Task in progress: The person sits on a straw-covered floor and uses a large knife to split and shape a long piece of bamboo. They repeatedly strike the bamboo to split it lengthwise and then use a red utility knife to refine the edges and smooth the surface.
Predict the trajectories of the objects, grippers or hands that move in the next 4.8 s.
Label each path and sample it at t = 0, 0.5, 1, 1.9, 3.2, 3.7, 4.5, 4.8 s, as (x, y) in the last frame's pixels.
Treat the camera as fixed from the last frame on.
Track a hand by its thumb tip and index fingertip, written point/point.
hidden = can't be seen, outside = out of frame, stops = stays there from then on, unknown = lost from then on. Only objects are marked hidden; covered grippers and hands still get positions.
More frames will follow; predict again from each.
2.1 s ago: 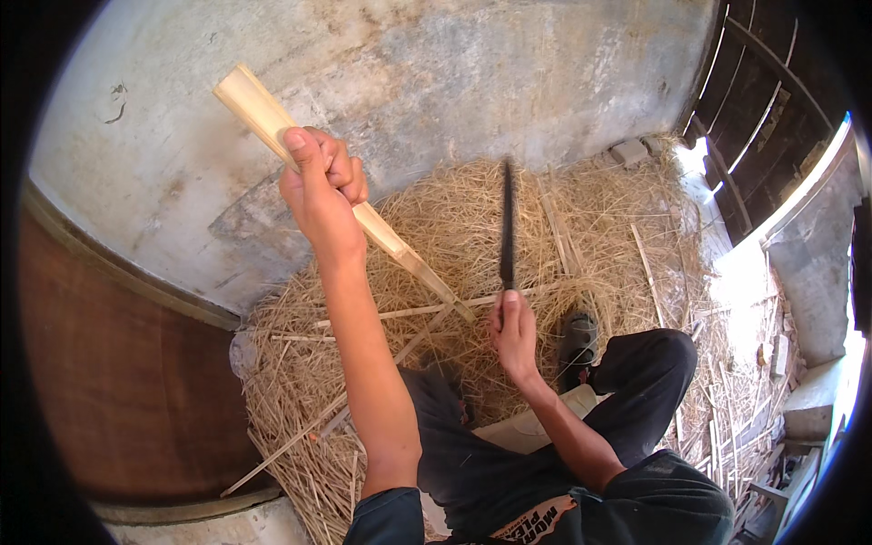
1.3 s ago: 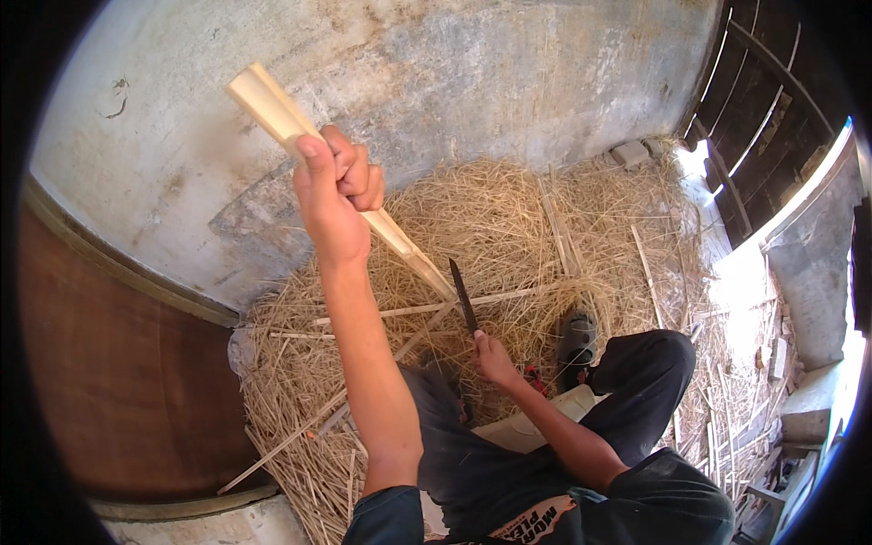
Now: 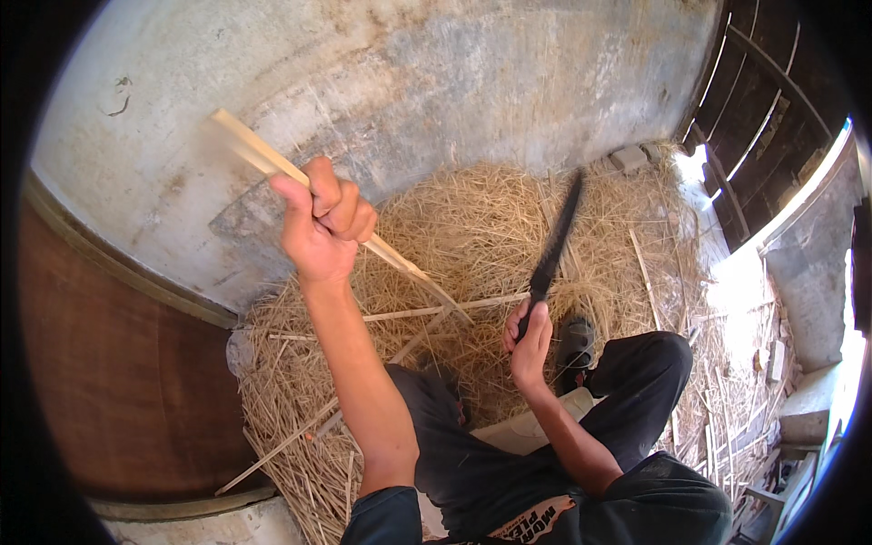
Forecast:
long split bamboo strip: (373, 244) (376, 221) (396, 191) (466, 199) (466, 205) (451, 202) (434, 193) (418, 189)
large black knife: (552, 255) (505, 315) (507, 284) (516, 260) (490, 273) (472, 251) (458, 236) (456, 242)
left hand: (265, 178)/(316, 212) (275, 134)/(327, 170) (290, 35)/(356, 15) outside/(452, 15) outside/(450, 17) outside/(445, 20) (402, 6)/outside (368, 10)/outside
right hand: (544, 303)/(517, 321) (514, 337)/(507, 356) (516, 321)/(493, 332) (512, 300)/(496, 318) (519, 294)/(511, 301) (485, 302)/(491, 301) (481, 294)/(479, 299) (475, 293)/(490, 293)

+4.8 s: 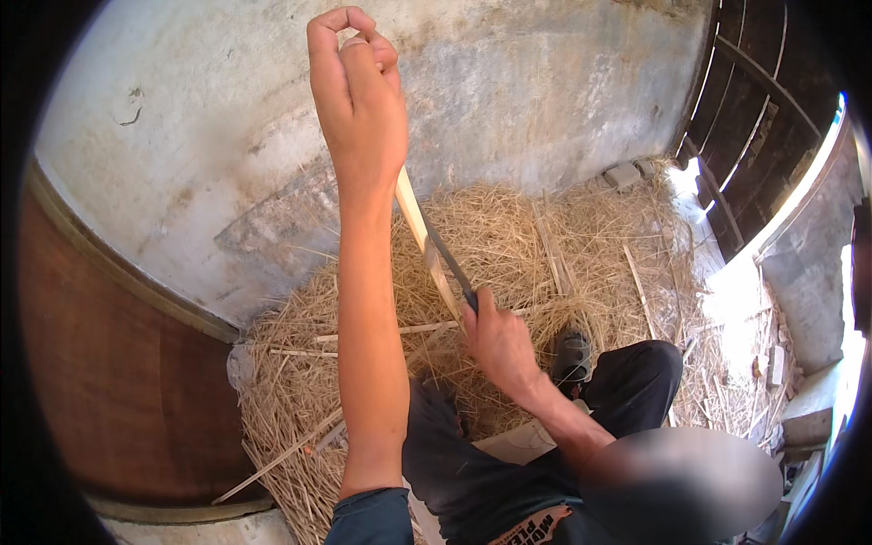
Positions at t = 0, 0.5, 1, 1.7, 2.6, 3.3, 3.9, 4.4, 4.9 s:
long split bamboo strip: (410, 207) (427, 211) (411, 208) (412, 219) (408, 211) (413, 209) (400, 205) (413, 207) (420, 205)
large black knife: (448, 259) (512, 263) (452, 271) (438, 260) (623, 211) (578, 239) (453, 276) (499, 217) (454, 271)
left hand: (365, 50)/(378, 26) (384, 44)/(395, 24) (365, 52)/(377, 31) (364, 40)/(386, 11) (354, 50)/(366, 14) (364, 45)/(355, 2) (367, 61)/(370, 20) (381, 50)/(383, 16) (399, 48)/(404, 15)
right hand: (467, 306)/(482, 307) (498, 303)/(494, 307) (474, 312)/(478, 302) (476, 308)/(473, 309) (562, 281)/(532, 291) (517, 291)/(508, 297) (471, 311)/(484, 302) (527, 260)/(511, 284) (469, 314)/(477, 307)

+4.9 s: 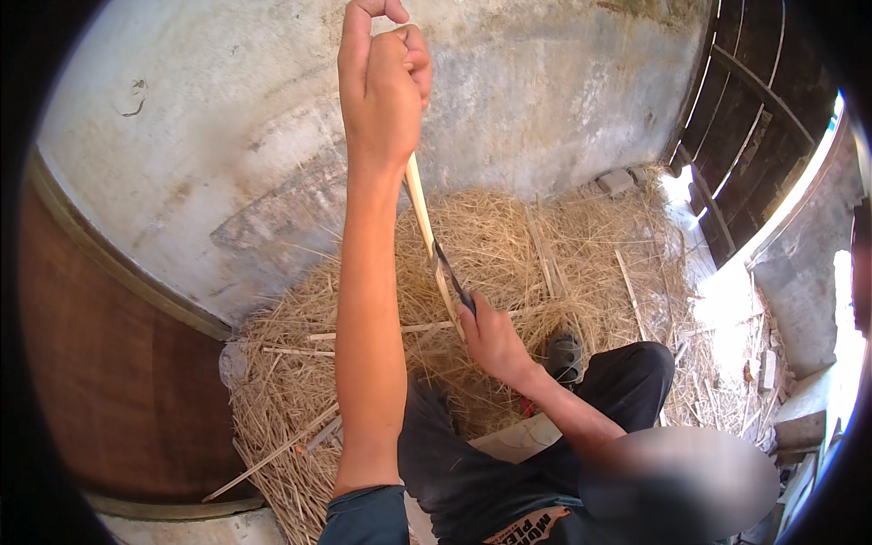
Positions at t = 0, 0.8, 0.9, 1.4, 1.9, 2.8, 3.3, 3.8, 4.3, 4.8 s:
long split bamboo strip: (418, 200) (410, 207) (423, 204) (428, 203) (429, 197) (437, 197) (430, 194) (441, 193) (413, 198) (414, 195)
large black knife: (447, 270) (442, 252) (456, 254) (494, 215) (449, 263) (503, 209) (452, 266) (503, 229) (447, 270) (441, 259)
left hand: (404, 51)/(410, 21) (387, 62)/(390, 28) (408, 57)/(410, 24) (410, 45)/(413, 24) (420, 30)/(427, 25) (421, 19)/(424, 23) (421, 17)/(427, 24) (435, 25)/(436, 23) (387, 57)/(384, 40) (381, 58)/(380, 39)
right hand: (461, 311)/(468, 305) (483, 285)/(495, 275) (487, 276)/(498, 268) (516, 267)/(496, 286) (466, 303)/(481, 299) (515, 264)/(505, 285) (476, 306)/(491, 301) (511, 275)/(504, 294) (469, 317)/(471, 324) (457, 308)/(466, 314)

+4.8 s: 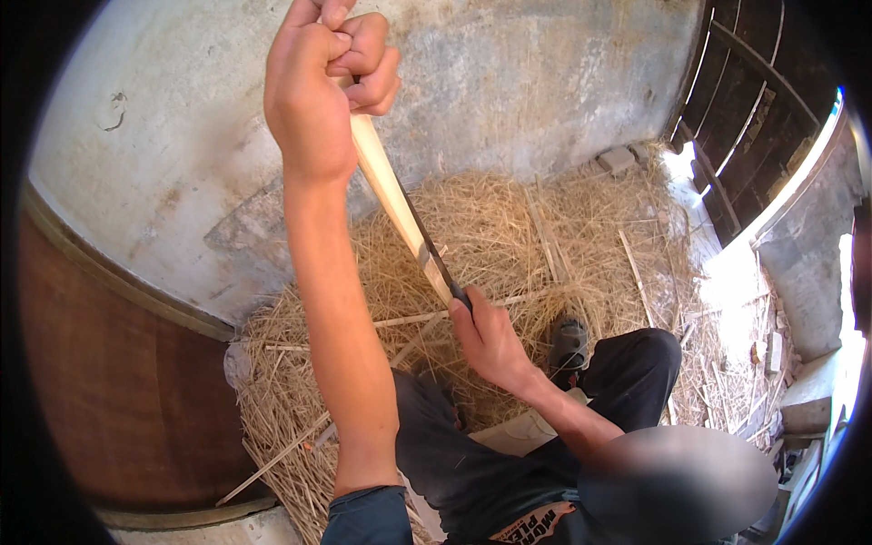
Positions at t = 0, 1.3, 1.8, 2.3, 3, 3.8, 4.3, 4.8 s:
long split bamboo strip: (390, 193) (384, 198) (385, 197) (360, 205) (350, 211) (373, 209) (378, 203) (384, 203)
large black knife: (433, 252) (433, 265) (427, 265) (487, 329) (462, 253) (430, 256) (463, 243) (448, 266)
left hand: (341, 41)/(337, 20) (329, 50)/(321, 31) (330, 48)/(320, 32) (280, 62)/(267, 53) (262, 61)/(310, 15) (311, 58)/(345, 4) (307, 46)/(323, 5) (315, 51)/(326, 8)
right hand: (453, 304)/(463, 308) (452, 313)/(463, 310) (441, 302)/(453, 307) (492, 355)/(491, 368) (484, 311)/(468, 329) (465, 317)/(473, 328) (501, 288)/(487, 310) (477, 318)/(473, 337)

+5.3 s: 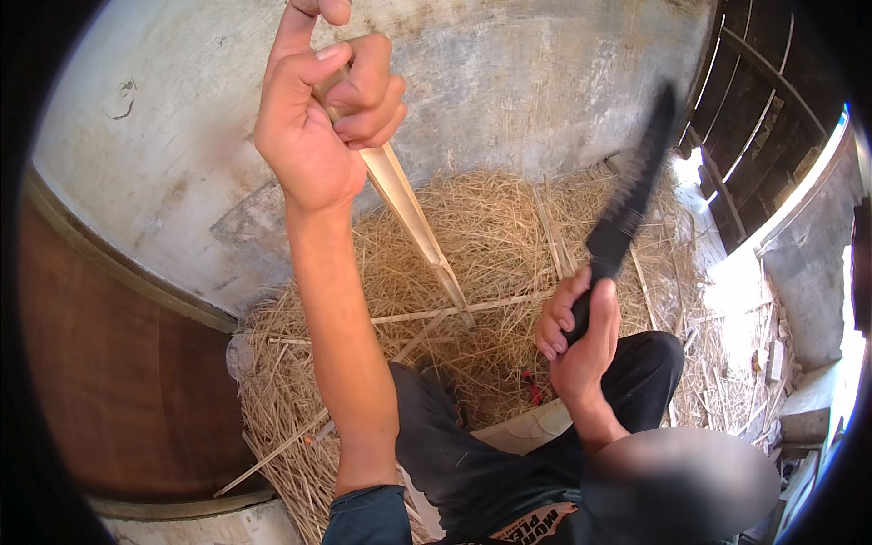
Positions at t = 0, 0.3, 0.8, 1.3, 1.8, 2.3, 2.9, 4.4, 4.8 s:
long split bamboo strip: (401, 200) (413, 204) (421, 203) (418, 198) (416, 200) (410, 199) (410, 198) (395, 203) (389, 203)
large black knife: (620, 222) (459, 258) (601, 224) (471, 284) (508, 227) (461, 264) (454, 261) (569, 199) (447, 264)
left hand: (330, 48)/(348, 9) (346, 55)/(366, 16) (376, 45)/(393, 8) (374, 49)/(387, 17) (377, 45)/(385, 14) (368, 47)/(374, 19) (367, 54)/(371, 27) (344, 54)/(344, 32) (339, 59)/(339, 33)
right hand: (590, 284)/(561, 301) (487, 319)/(482, 340) (582, 291)/(552, 311) (485, 324)/(498, 321) (545, 275)/(528, 303) (491, 307)/(491, 336) (473, 323)/(472, 321) (563, 267)/(547, 290) (470, 322)/(471, 324)

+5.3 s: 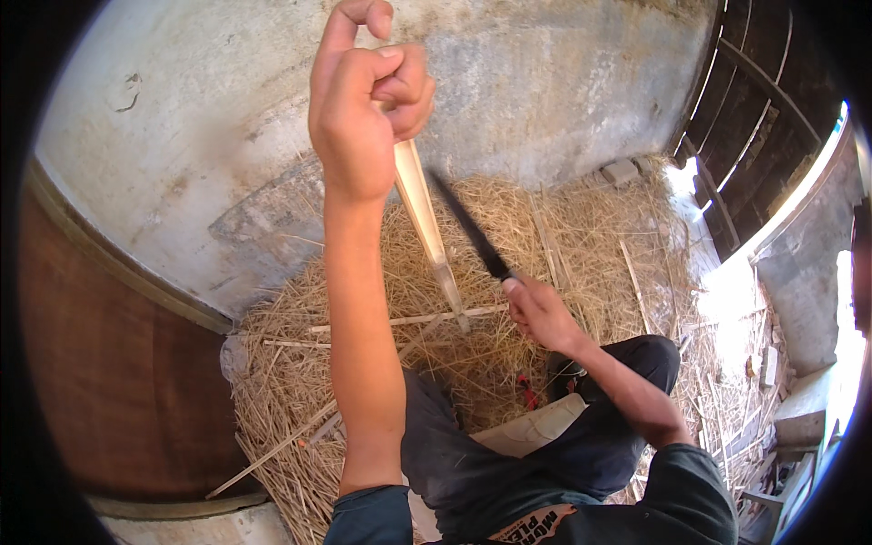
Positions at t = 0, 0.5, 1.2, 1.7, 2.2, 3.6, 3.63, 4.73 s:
long split bamboo strip: (418, 203) (422, 198) (429, 197) (429, 193) (409, 194) (399, 193) (399, 193) (436, 194)
large black knife: (481, 244) (460, 280) (465, 263) (463, 282) (459, 282) (440, 244) (438, 244) (459, 264)
left hand: (385, 56)/(388, 27) (394, 56)/(396, 26) (405, 47)/(408, 19) (402, 45)/(403, 24) (365, 52)/(366, 26) unknown
right hand: (512, 285)/(517, 294) (474, 316)/(476, 322) (497, 292)/(503, 300) (474, 309)/(479, 310) (476, 307)/(487, 297) (466, 266)/(466, 282) (463, 265)/(468, 281) (463, 283)/(472, 287)

